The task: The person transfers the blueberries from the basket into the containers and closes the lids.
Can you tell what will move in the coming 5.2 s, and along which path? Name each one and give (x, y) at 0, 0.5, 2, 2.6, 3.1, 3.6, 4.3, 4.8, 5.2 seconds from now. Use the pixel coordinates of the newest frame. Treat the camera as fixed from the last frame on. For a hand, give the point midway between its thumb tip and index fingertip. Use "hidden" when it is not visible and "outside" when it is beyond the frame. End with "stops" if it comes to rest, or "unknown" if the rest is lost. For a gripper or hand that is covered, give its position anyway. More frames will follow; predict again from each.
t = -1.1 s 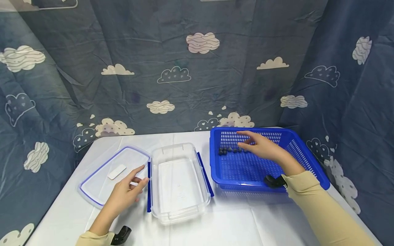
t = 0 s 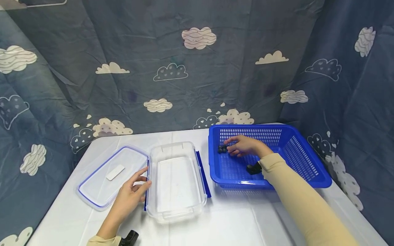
dark blueberry: (224, 150) (224, 150) (223, 147) (224, 145) (219, 137) (205, 134) (179, 142) (167, 150) (163, 155)
right hand: (231, 146) (230, 149) (231, 148) (230, 143) (225, 137) (211, 134) (186, 141) (174, 149) (170, 153)

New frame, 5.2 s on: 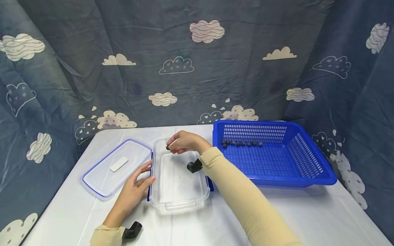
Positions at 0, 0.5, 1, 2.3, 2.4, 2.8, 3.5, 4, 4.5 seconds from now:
dark blueberry: (168, 148) (165, 155) hidden (167, 165) stops
right hand: (175, 147) (171, 154) (171, 153) (183, 142) (185, 140) (194, 134) (209, 128) (222, 127) (229, 135)

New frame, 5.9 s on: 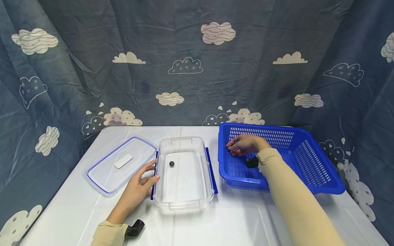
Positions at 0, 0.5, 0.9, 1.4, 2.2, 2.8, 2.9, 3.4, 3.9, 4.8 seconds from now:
dark blueberry: (230, 150) (229, 149) (229, 148) (230, 145) (226, 137) (218, 134) (216, 133) (204, 136) (192, 141) (177, 151)
right hand: (234, 148) (234, 148) (236, 148) (236, 145) (232, 137) (224, 134) (222, 134) (210, 136) (198, 141) (183, 151)

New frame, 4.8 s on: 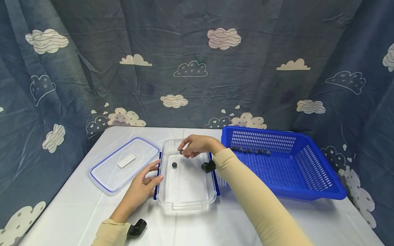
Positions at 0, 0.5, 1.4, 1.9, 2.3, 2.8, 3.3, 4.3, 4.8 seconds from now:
dark blueberry: (182, 152) (177, 157) (172, 155) stops
right hand: (187, 152) (183, 158) (180, 158) (184, 154) (189, 148) (197, 143) (207, 139) (223, 134) (232, 135)

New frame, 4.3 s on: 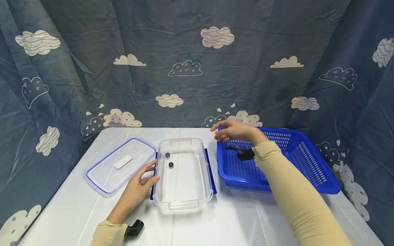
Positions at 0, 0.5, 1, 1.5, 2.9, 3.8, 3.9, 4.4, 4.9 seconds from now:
right hand: (219, 133) (227, 133) (237, 132) (249, 134) (269, 150) (267, 151) stops

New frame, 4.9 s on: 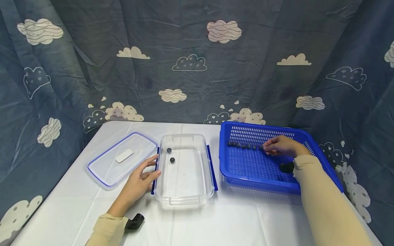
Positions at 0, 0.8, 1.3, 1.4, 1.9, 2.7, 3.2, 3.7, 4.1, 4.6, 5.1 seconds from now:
dark blueberry: (263, 148) (262, 139) (248, 130) (244, 129) (233, 125) (213, 126) (202, 130) (193, 135) (187, 139) (183, 143) (181, 149)
right hand: (268, 148) (267, 139) (253, 132) (250, 131) (238, 127) (220, 128) (209, 130) (198, 134) (193, 138) (190, 143) (188, 150)

